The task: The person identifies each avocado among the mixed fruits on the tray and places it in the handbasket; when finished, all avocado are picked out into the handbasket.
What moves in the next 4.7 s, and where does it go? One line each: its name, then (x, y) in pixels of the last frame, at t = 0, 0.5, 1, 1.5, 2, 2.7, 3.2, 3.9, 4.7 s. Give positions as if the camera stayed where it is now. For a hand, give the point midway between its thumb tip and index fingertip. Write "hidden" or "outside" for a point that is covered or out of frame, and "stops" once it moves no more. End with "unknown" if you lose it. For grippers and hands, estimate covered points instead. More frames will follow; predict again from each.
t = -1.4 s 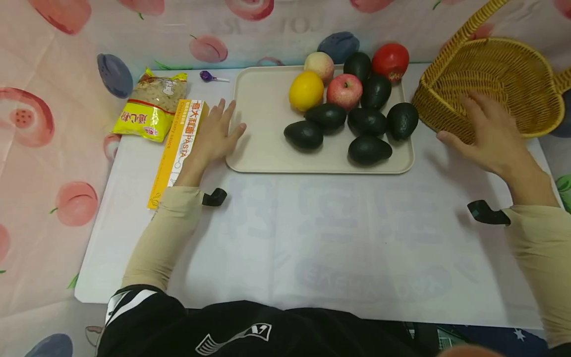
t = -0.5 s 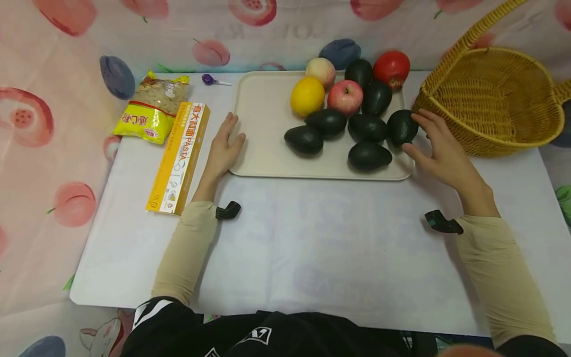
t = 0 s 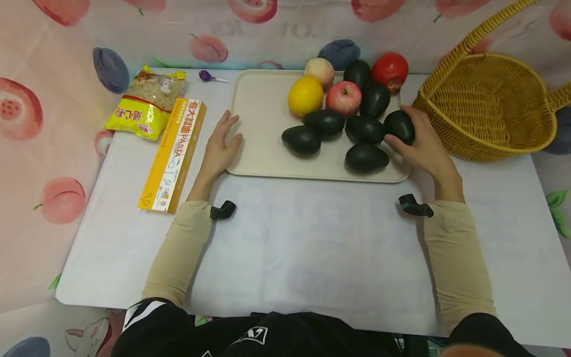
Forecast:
dark green avocado: (399, 128) (402, 124) (415, 117) (432, 111) (457, 106) (467, 112) (465, 117) (470, 129) (470, 129)
right hand: (395, 122) (398, 118) (414, 109) (431, 103) (456, 99) (467, 105) (467, 109) (477, 127) (459, 112)

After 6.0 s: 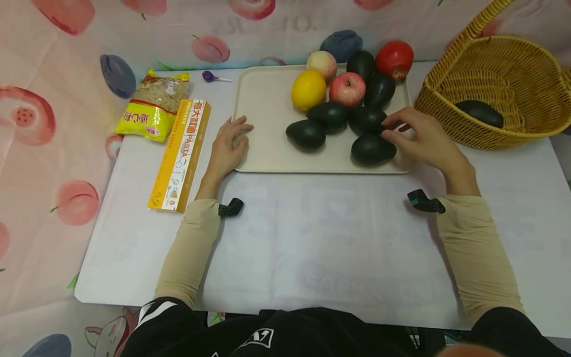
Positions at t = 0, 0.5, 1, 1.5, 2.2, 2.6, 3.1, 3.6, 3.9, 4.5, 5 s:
dark green avocado: (373, 150) (369, 154) (369, 156) (382, 146) (441, 106) (464, 100) (477, 92) (466, 89) (462, 88) (454, 91) (449, 94)
right hand: (385, 132) (374, 146) (372, 155) (385, 144) (447, 107) (472, 98) (485, 87) (476, 84) (462, 80) (454, 89) (456, 86)

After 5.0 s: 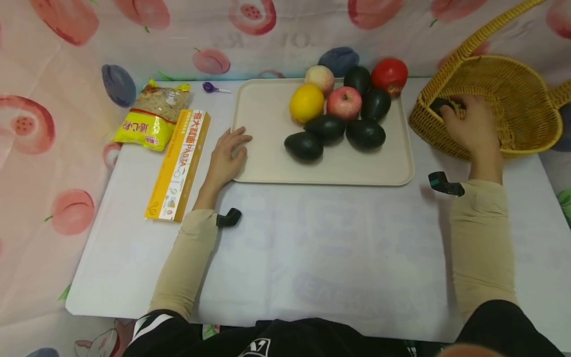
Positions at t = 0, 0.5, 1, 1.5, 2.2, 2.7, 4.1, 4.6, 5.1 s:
dark green avocado: (366, 134) (366, 134) (366, 134) (366, 134) (366, 134) (366, 136) (424, 114) (452, 112) (488, 110)
right hand: (449, 101) (453, 96) (441, 104) (415, 111) (370, 136) (368, 136) (426, 111) (455, 107) (496, 106)

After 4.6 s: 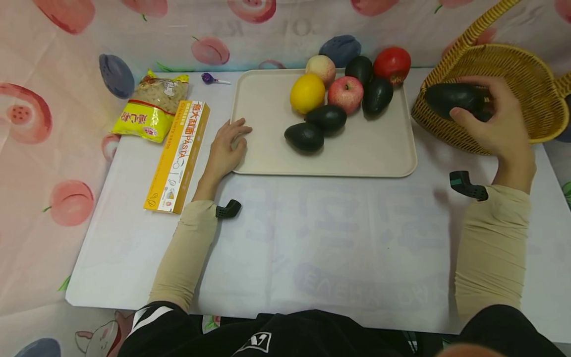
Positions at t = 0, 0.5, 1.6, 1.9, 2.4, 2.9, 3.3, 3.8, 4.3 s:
dark green avocado: (457, 101) (494, 99) (519, 105) (511, 109) (509, 113) (509, 113) (525, 120) stops
right hand: (459, 97) (501, 96) (525, 100) (517, 105) (514, 107) (513, 104) (513, 101) (484, 92) (446, 95)

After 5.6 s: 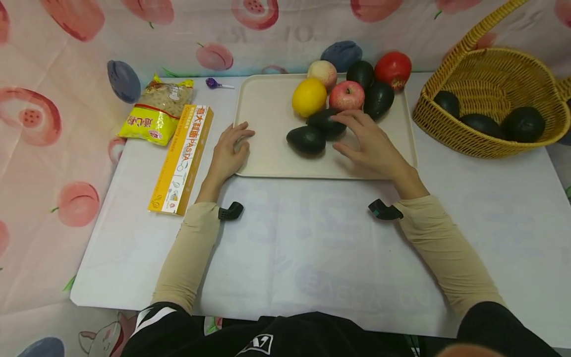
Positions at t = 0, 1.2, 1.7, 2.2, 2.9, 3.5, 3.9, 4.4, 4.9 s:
dark green avocado: (306, 140) (308, 147) (321, 135) (353, 117) (394, 100) (443, 84) (479, 80) (495, 81) (487, 92)
right hand: (334, 134) (311, 151) (322, 141) (355, 121) (398, 104) (448, 87) (485, 81) (501, 82) (494, 89)

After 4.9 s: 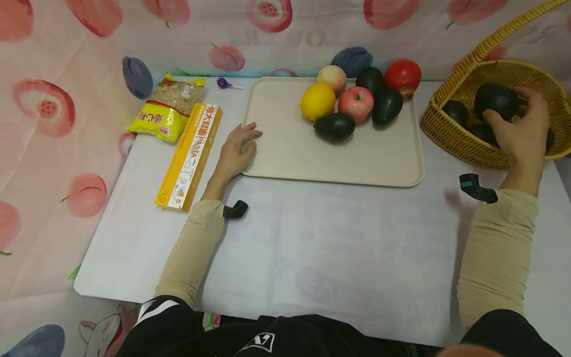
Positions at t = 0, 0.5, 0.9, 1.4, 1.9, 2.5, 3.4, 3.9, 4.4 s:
dark green avocado: (497, 102) (490, 105) (484, 109) stops
right hand: (504, 100) (496, 102) (487, 104) (492, 99) (492, 88) (434, 95) (348, 124) (340, 134) (343, 136)

